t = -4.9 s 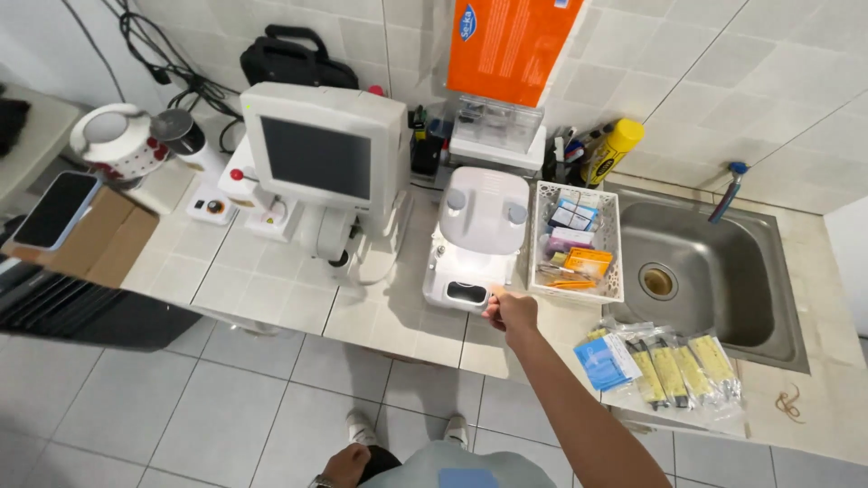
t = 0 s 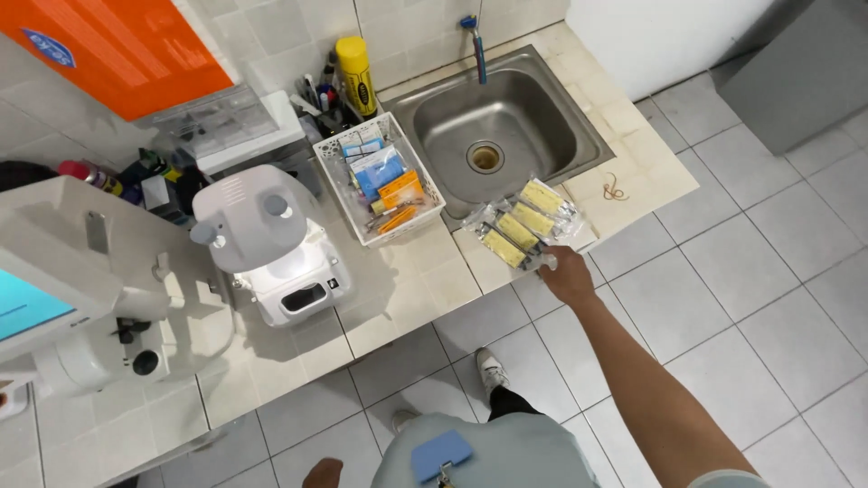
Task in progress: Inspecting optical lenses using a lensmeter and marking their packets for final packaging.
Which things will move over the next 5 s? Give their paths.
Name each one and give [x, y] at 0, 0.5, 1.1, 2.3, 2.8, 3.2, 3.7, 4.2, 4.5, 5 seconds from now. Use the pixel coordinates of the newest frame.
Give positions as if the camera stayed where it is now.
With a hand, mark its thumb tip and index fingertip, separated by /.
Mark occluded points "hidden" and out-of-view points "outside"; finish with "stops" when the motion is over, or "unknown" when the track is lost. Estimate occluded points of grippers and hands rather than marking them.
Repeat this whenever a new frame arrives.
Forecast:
bunch of bagged eyeglass frames with yellow labels: [526, 224] [520, 220] [526, 215] [574, 199] stops
left hand: [336, 460]/[333, 461] [441, 393]/[445, 393] [427, 444]/[433, 450] [418, 454]/[427, 458] unknown
right hand: [544, 265]/[544, 251] [500, 247]/[496, 244] [504, 250]/[516, 221] unknown

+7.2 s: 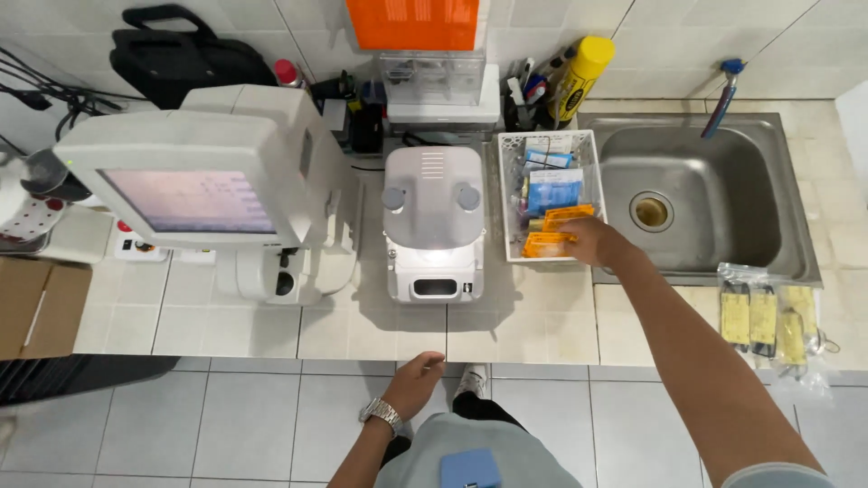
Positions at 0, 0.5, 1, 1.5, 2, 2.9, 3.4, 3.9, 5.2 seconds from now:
eyeglass frame with yellow label: hidden [545, 282] [574, 293] stops
orange lens packet: [547, 245] [563, 296] [528, 360] [543, 322] [580, 326] [559, 360] [581, 364] [581, 379] [504, 338]
orange lens packet: [548, 244] [568, 300] [534, 361] [584, 323] [650, 324] [618, 337] stops
left hand: [441, 363]/[444, 358] [448, 373]/[451, 368] [462, 401]/[456, 379] [582, 347]/[517, 308] [631, 342]/[551, 313] [602, 376]/[535, 347] [624, 387]/[553, 345] [604, 407]/[557, 350] [530, 359]/[491, 316]
right hand: [561, 243]/[559, 233] [581, 297]/[577, 285] [545, 359]/[541, 348] [588, 321]/[575, 311] [663, 323]/[643, 313] [629, 341]/[621, 325] [608, 331]/[585, 340] [601, 351]/[584, 340] [541, 328]/[539, 311]

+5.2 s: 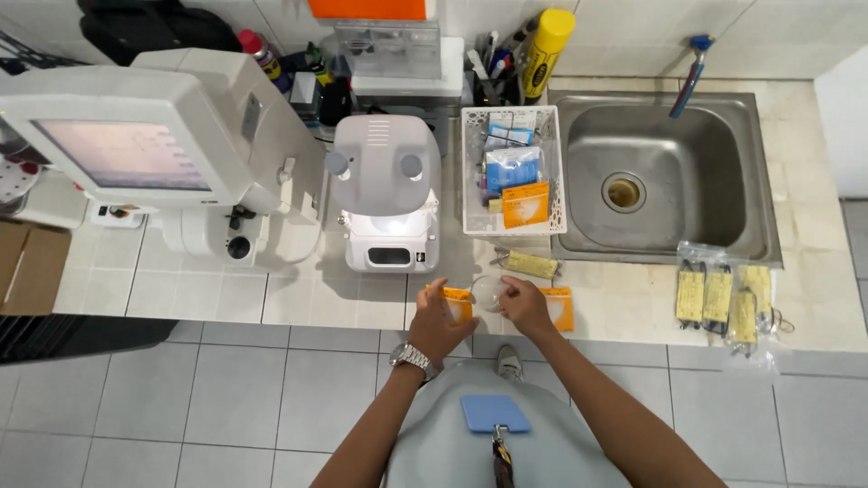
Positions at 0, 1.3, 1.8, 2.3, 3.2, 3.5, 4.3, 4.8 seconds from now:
orange lens packet: [457, 304] [552, 315] [611, 316] [526, 324] [498, 330] [488, 317] [489, 331] [494, 334]
orange lens packet: [557, 309] [557, 309] [557, 309] [565, 308] [534, 357] [524, 352] [498, 322] [503, 327]
left hand: [478, 323]/[445, 281] [486, 313]/[478, 285] [490, 308]/[472, 266] [525, 321]/[516, 313] [483, 333]/[480, 302] [478, 322]/[475, 293] [503, 355]/[495, 294] [504, 355]/[508, 298]
right hand: [499, 298]/[500, 283] [573, 318]/[567, 311] [628, 325]/[627, 317] [569, 319]/[571, 312] [537, 344]/[531, 330] [524, 345]/[514, 321] [521, 318]/[513, 296] [505, 331]/[503, 316]

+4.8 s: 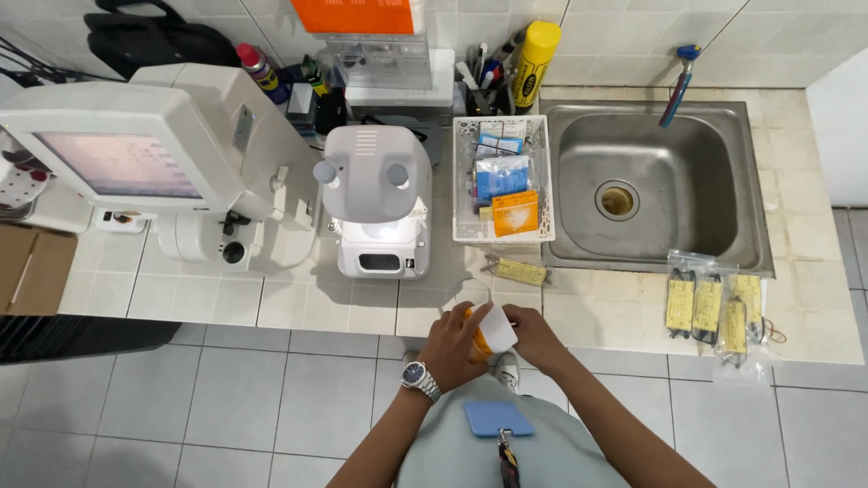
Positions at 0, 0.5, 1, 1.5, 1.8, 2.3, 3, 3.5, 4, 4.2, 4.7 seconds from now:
orange lens packet: [476, 339] [493, 330] [540, 338] [744, 290] [813, 313] [801, 298] hidden hidden hidden hidden hidden
orange lens packet: [481, 332] [489, 321] [540, 341] [747, 290] [814, 313] [802, 299] hidden hidden hidden hidden hidden
clear round lens: [473, 293] [473, 293] [473, 293] [473, 293] [473, 293] [473, 293] [425, 322] [358, 307] [282, 290] [271, 272] [222, 269]
clear round lens: hidden [574, 331] [572, 378] [719, 353] [788, 342] [780, 333] [543, 308] [529, 306] stops
left hand: [485, 360]/[490, 304] [503, 350]/[475, 300] [529, 327]/[499, 323] [560, 334]/[551, 323] [497, 342]/[494, 341] [477, 319]/[453, 301] [442, 329]/[414, 306] [292, 346]/[275, 303] [209, 279]/[179, 229] [136, 235]/[99, 190] [195, 264]/[209, 255]
right hand: [487, 336]/[486, 321] [578, 311]/[568, 308] [542, 350]/[533, 347] [747, 317]/[743, 313] [817, 338]/[823, 338] [774, 290]/[765, 273] [553, 302]/[556, 295] [459, 293]/[464, 286] [303, 293]/[296, 293] [288, 276]/[288, 266] [256, 257]/[258, 245]

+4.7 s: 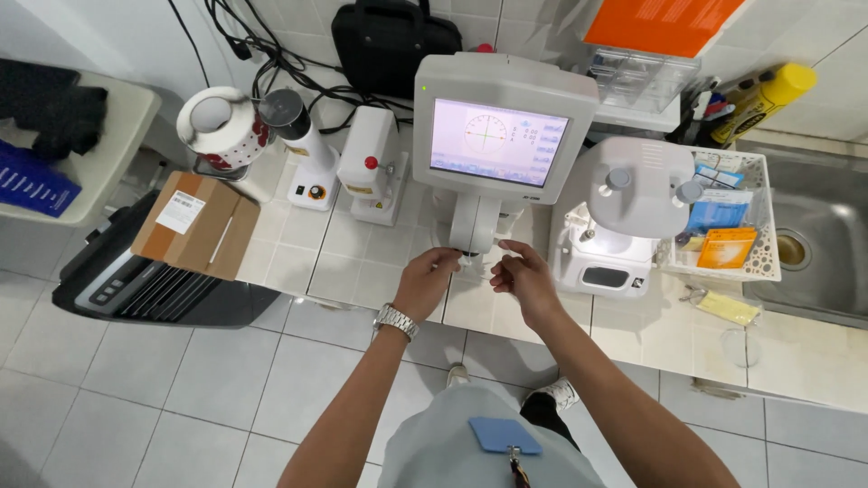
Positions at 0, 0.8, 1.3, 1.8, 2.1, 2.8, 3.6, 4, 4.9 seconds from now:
clear round lens: [475, 266] [463, 264] [467, 262] [469, 251] [471, 251] [452, 257] [464, 262] [467, 262] [460, 257]
right hand: [509, 259]/[502, 247] [488, 248]/[486, 239] [495, 256]/[501, 243] [621, 345]/[621, 327] [643, 359]/[641, 339] [628, 357]/[629, 338] [492, 255]/[492, 242] [485, 252]/[487, 235] [480, 256]/[478, 250]

